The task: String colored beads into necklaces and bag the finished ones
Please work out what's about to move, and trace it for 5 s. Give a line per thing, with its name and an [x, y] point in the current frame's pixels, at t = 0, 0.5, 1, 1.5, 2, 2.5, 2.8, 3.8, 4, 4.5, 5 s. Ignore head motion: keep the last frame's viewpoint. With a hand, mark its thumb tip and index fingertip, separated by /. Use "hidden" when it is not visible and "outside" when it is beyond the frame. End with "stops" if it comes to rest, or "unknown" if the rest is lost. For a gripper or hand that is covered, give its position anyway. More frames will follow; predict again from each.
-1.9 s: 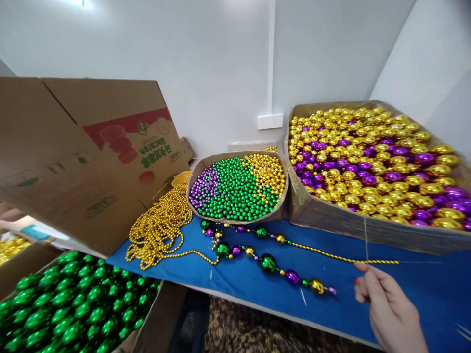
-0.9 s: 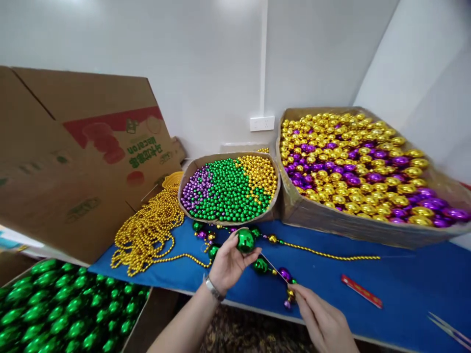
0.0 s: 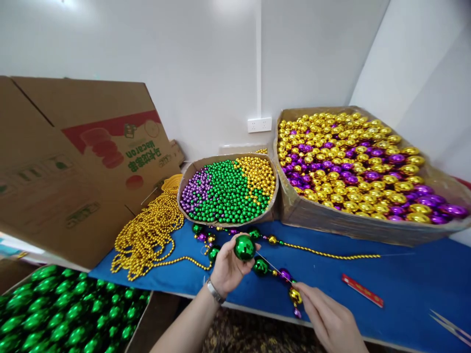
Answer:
green, purple and gold bead necklace: [259, 265] [258, 264] [245, 243] [250, 256] [251, 257] [257, 260] [257, 260] [262, 250] [264, 250] [268, 254] [267, 253]
long beading needle: [272, 267] [275, 272] [278, 272] [297, 260] [295, 259] [286, 247] [287, 249] [335, 258] [334, 260] [348, 239] [397, 251]
large green bead: [244, 247] [250, 252] [261, 256] [293, 258] [293, 258] [290, 254] [291, 254] [323, 280] [325, 281] [332, 281] [327, 277]
small gold bead: hidden hidden hidden hidden [251, 191] [268, 224] [270, 226] hidden hidden hidden [347, 274]
left hand: [236, 238]/[246, 236] [245, 246]/[252, 238] [260, 255]/[265, 242] [256, 210]/[257, 203] [252, 195]/[252, 193] [267, 224]/[268, 219] [271, 230]/[271, 223] [335, 251]/[335, 253] [341, 247]/[342, 249] [348, 287]/[341, 250] [328, 290]/[334, 265]
right hand: [306, 298]/[292, 286] [304, 297]/[292, 282] [300, 289]/[288, 279] [311, 281]/[302, 270] [314, 278]/[304, 268] [311, 274]/[301, 265] [313, 275]/[302, 265] [342, 272]/[331, 260] [332, 268]/[324, 262] [349, 265]/[338, 258] [387, 271]/[376, 268]

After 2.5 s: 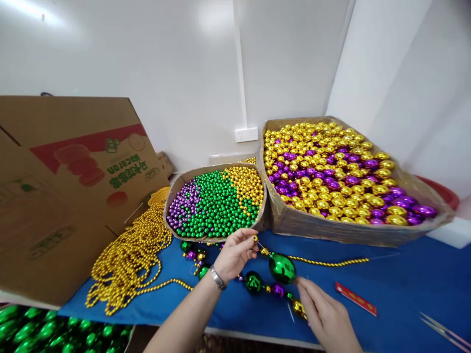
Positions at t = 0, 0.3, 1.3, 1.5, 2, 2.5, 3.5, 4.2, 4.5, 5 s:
green, purple and gold bead necklace: [247, 279] [246, 280] [250, 269] [251, 270] [256, 273] [255, 271] [256, 260] stops
long beading needle: [276, 262] [277, 263] [325, 269] [324, 272] [336, 247] [382, 257] [427, 253] [369, 247] [348, 250] [314, 255]
large green bead: [282, 268] [283, 268] [316, 294] [318, 295] [325, 295] [321, 289] [310, 279] [315, 288] stops
small gold bead: [255, 239] [257, 241] hidden hidden hidden [339, 285] [339, 285] [339, 285] hidden hidden
large purple bead: hidden hidden hidden hidden hidden hidden hidden hidden [302, 181] [293, 223]
left hand: [255, 239]/[256, 233] [260, 245]/[260, 237] [323, 262]/[324, 264] [329, 259]/[330, 260] [340, 300]/[330, 260] [323, 304]/[326, 275] [319, 297]/[321, 260] [304, 185]/[301, 181] [317, 180]/[313, 178] [291, 216]/[293, 212]
right hand: [303, 290]/[293, 280] [305, 291]/[293, 280] [333, 283]/[322, 272] [323, 280]/[315, 274] [339, 276]/[329, 269] [375, 279]/[365, 276] [398, 275]/[391, 264] [377, 282]/[366, 264] unknown

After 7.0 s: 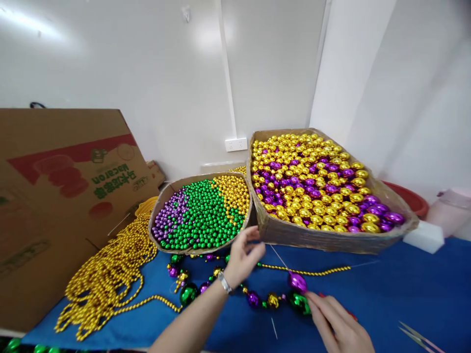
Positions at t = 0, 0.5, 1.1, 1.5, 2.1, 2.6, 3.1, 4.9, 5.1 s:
green, purple and gold bead necklace: [218, 275] [218, 275] [218, 275] [218, 275] [244, 278] [244, 278] [251, 275] [232, 286] [227, 289]
long beading needle: [286, 266] [287, 266] [289, 271] [298, 270] [339, 325] [386, 304] hidden [416, 308] [416, 308]
large purple bead: [297, 282] [297, 282] [300, 288] [308, 284] hidden hidden [324, 302] hidden hidden
small green bead: hidden hidden [267, 243] [282, 249] hidden hidden hidden hidden hidden
left hand: [262, 243]/[257, 226] [239, 218]/[243, 216] [266, 241]/[269, 238] [284, 251]/[283, 243] [337, 320]/[343, 323] [344, 320]/[348, 324] [336, 293]/[336, 302] [327, 302]/[320, 305] [313, 285]/[311, 290]
right hand: [314, 312]/[304, 293] [314, 307]/[305, 292] [319, 314]/[305, 297] [330, 310]/[318, 294] [343, 334]/[335, 323] [377, 309]/[374, 314] unknown

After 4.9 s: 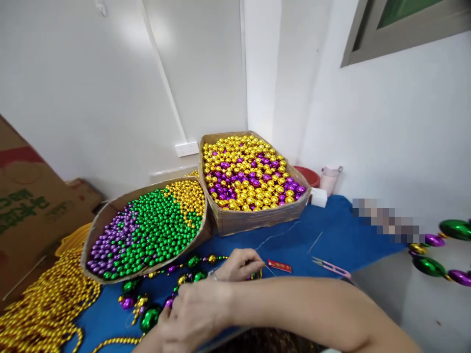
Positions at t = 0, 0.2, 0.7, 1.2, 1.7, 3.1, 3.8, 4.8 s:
large green bead: hidden hidden hidden [225, 283] [227, 284] hidden [198, 236] [192, 215]
large purple bead: hidden hidden hidden hidden hidden [232, 267] [211, 214] [197, 181]
small green bead: hidden hidden hidden hidden hidden hidden [217, 203] [198, 164]
left hand: [265, 262]/[263, 268] [254, 254]/[255, 259] [243, 252]/[246, 251] [236, 251]/[245, 248] [241, 257]/[248, 253] [221, 242]/[223, 253] [210, 173]/[213, 189] [182, 139]/[183, 163]

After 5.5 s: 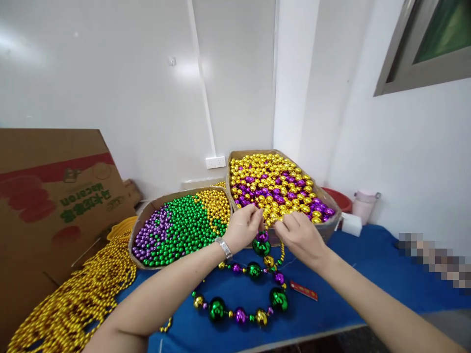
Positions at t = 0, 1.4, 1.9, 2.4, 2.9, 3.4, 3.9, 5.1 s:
green, purple and gold bead necklace: [247, 279] [247, 295] [249, 289] [247, 290] [244, 287] [236, 296] [234, 292] [234, 287]
large green bead: [261, 246] hidden [258, 277] [249, 279] [244, 269] hidden hidden hidden
large purple bead: [262, 235] hidden [261, 268] [252, 271] [245, 259] hidden hidden hidden
left hand: [267, 211]/[262, 222] [256, 221]/[256, 232] [262, 234]/[260, 245] [261, 242]/[259, 254] [248, 235]/[248, 247] [254, 267]/[255, 278] [230, 263]/[231, 276] [234, 271]/[241, 265]
right hand: [277, 225]/[281, 238] [272, 252]/[273, 261] [273, 246]/[269, 243] [263, 259]/[257, 256] [257, 296]/[249, 277] [251, 256]/[249, 262] [250, 253]/[251, 259] [241, 263]/[242, 273]

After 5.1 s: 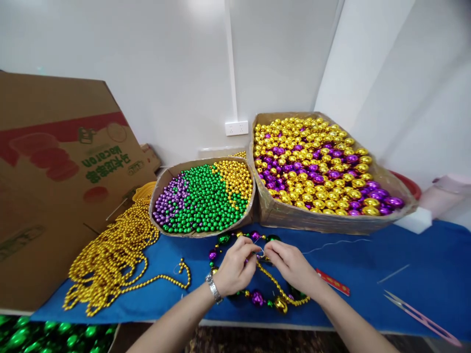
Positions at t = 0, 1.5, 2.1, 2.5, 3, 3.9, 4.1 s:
green, purple and gold bead necklace: [256, 275] [260, 273] [260, 273] [259, 272] [258, 272] [266, 265] [262, 262]
left hand: [257, 257]/[264, 251] [258, 242]/[262, 248] [260, 244]/[261, 253] [253, 244]/[254, 251] [249, 248]/[249, 258] [286, 266]/[291, 265] [287, 264]/[290, 258]
right hand: [266, 250]/[265, 259] [270, 249]/[264, 245] [259, 248]/[256, 256] [286, 242]/[281, 253] [286, 245]/[285, 251] [337, 249]/[334, 243] [418, 305]/[414, 306]

